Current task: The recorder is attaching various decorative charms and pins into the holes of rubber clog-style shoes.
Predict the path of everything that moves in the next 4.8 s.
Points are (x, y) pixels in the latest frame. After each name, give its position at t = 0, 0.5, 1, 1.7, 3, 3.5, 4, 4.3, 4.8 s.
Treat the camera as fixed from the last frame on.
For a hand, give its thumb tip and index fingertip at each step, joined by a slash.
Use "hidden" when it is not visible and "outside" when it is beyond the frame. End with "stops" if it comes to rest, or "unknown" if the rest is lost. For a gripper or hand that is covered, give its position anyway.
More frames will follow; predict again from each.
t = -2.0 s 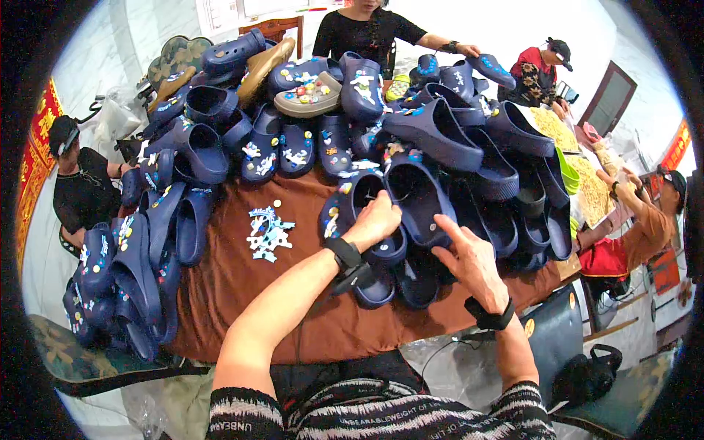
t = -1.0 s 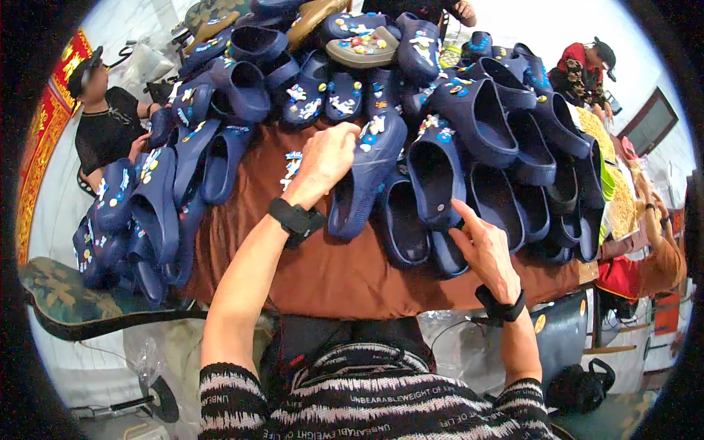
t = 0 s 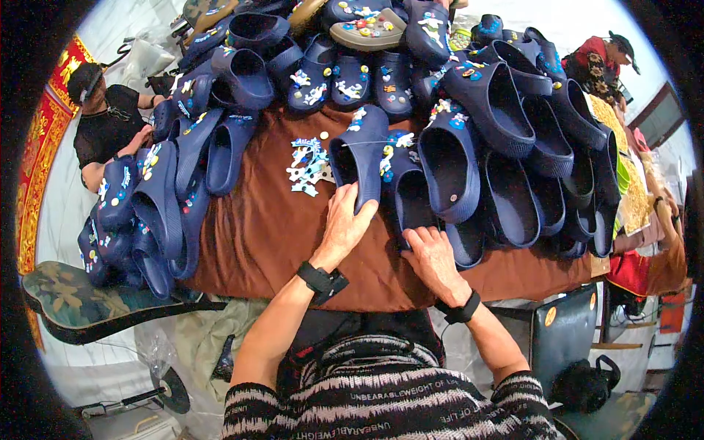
navy clog with charms and string: (359, 156) (389, 162) (392, 160) (403, 182) (390, 169) (403, 166) (507, 113) hidden hidden
navy clog with charms: (449, 162) (449, 162) (450, 155) (454, 156) (449, 171) (450, 177) (585, 105) (572, 102) (549, 114)
left hand: (373, 203)/(361, 185) (395, 223)/(383, 197) (408, 226)/(395, 198) (414, 221)/(415, 213) (400, 221)/(394, 208) (396, 194)/(401, 186) (505, 89)/(492, 102) (586, 101)/(565, 101) (556, 127)/(554, 121)
right hand: (405, 251)/(407, 236) (410, 226)/(414, 205) (450, 204)/(479, 183) (478, 214)/(499, 195) (477, 221)/(481, 206) (471, 219)/(487, 195) (608, 165)/(602, 149) (610, 133)/(607, 125) (611, 151)/(611, 142)

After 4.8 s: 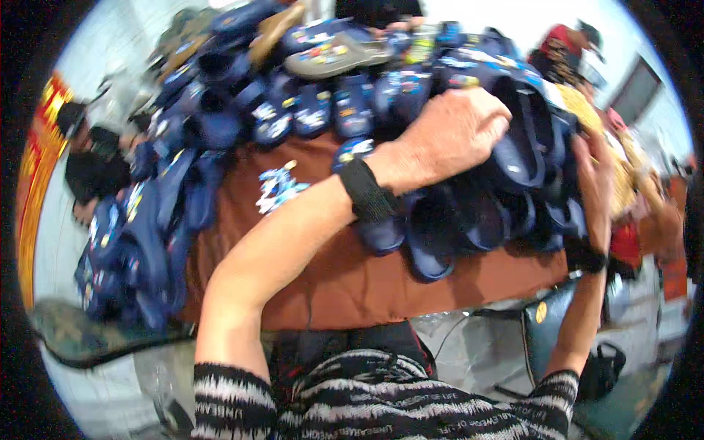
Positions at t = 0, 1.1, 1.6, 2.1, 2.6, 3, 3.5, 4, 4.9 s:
navy clog with holes: (143, 242) (142, 239) (235, 270) (293, 266) (289, 275) (297, 273) (295, 269) (303, 271) (307, 270)
blue and white Alice lettering charm: hidden (132, 200) (243, 223) (316, 224) (308, 214) (313, 216) (306, 217) (312, 228) (336, 237)
round yellow charm: hidden hidden (228, 229) (298, 219) (297, 219) (297, 219) (296, 219) (291, 222) (304, 220)
left hand: (505, 127)/(505, 121) (139, 217)/(148, 218) (251, 283)/(253, 283) (322, 287)/(316, 278) (295, 283)/(296, 268) (325, 301)/(321, 287) (318, 300)/(315, 293) (317, 294)/(317, 280) (334, 294)/(334, 281)
right hand: (577, 139)/(578, 130) (321, 290)/(321, 287) (325, 285)/(323, 280) (336, 252)/(336, 241) (321, 220)/(329, 202) (310, 218)/(324, 198) (301, 221)/(313, 212) (313, 236)/(318, 225) (332, 240)/(340, 237)

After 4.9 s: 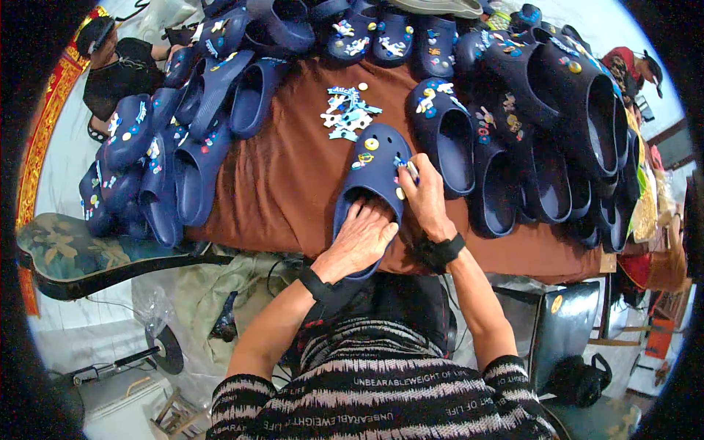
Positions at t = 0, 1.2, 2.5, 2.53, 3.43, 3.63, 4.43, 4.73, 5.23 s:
blue and white Alice lettering charm: (408, 167) (368, 110) stops
round yellow charm: (372, 143) hidden hidden hidden hidden hidden hidden (420, 157) (420, 157)
right hand: (400, 170)/(409, 169) (356, 156)/(366, 149) (348, 171)/(359, 165) (348, 171)/(359, 164) (357, 161)/(366, 160) (365, 154)/(373, 150) (393, 158)/(394, 154) (392, 186)/(398, 179) (404, 183)/(406, 177)

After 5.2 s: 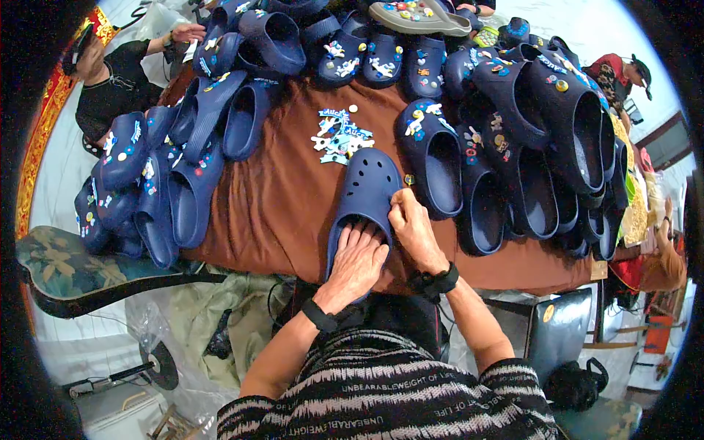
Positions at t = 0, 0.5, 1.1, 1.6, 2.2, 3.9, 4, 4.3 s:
navy clog with holes: (363, 220) (361, 219) (362, 221) (334, 228) (343, 209) (344, 217) stops
left hand: (381, 250)/(378, 237) (380, 248)/(375, 244) (386, 231)/(373, 223) (349, 239)/(348, 256) (360, 201)/(357, 229) (340, 197)/(333, 175) (340, 198)/(334, 176) (341, 199)/(338, 180)
right hand: (394, 205)/(395, 199) (405, 170)/(402, 172) (396, 143)/(399, 144) (402, 175)/(401, 172) (368, 149)/(363, 147) (364, 145)/(367, 137) (365, 146)/(367, 138) (368, 155)/(368, 149)

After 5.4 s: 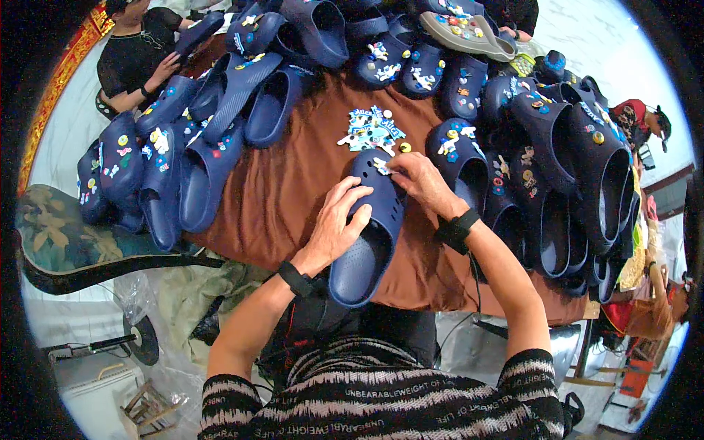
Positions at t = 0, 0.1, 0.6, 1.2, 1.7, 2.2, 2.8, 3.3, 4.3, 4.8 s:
white cartoon dog charm: (381, 166) (381, 165) (375, 167) (380, 162) (398, 161) (380, 164) (381, 166) (380, 164) (371, 153) (365, 164)
right hand: (395, 176)/(389, 168) (394, 175)/(390, 166) (394, 180)/(381, 174) (380, 173)/(388, 163) (399, 159)/(399, 161) (389, 171)/(392, 171) (398, 183)/(392, 170) (386, 172)/(385, 164) (383, 160)/(380, 154) (378, 175)/(372, 165)

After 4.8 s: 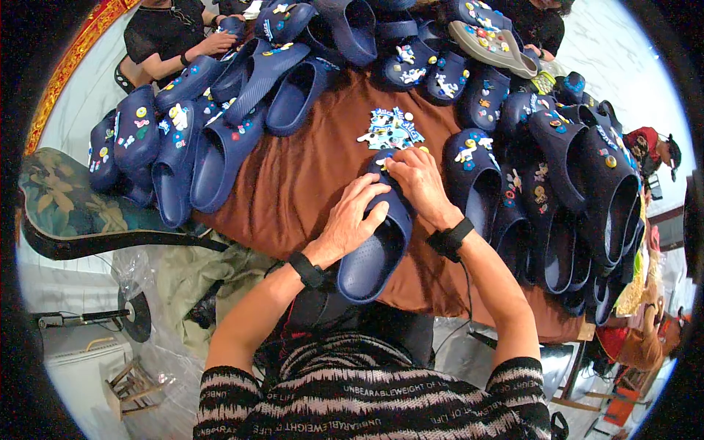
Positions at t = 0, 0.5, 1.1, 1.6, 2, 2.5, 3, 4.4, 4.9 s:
blue and white Alice lettering charm: hidden hidden hidden hidden hidden hidden hidden (421, 128) (416, 172)
round yellow charm: (424, 150) (424, 150) (424, 150) (422, 153) (411, 166) hidden hidden (410, 169) (409, 169)
left hand: (383, 206)/(385, 189) (381, 206)/(384, 189) (381, 206)/(383, 189) (381, 206)/(384, 190) (380, 205)/(382, 188) (381, 206)/(383, 188) (384, 204)/(385, 188) (409, 199)/(404, 168) (394, 206)/(394, 189)
right hand: (394, 175)/(389, 165) (407, 169)/(400, 157) (434, 156)/(433, 145) (422, 154)/(425, 150) (409, 171)/(414, 167) (406, 172)/(405, 169) (405, 177)/(402, 169) (425, 139)/(426, 134) (421, 181)/(418, 172)

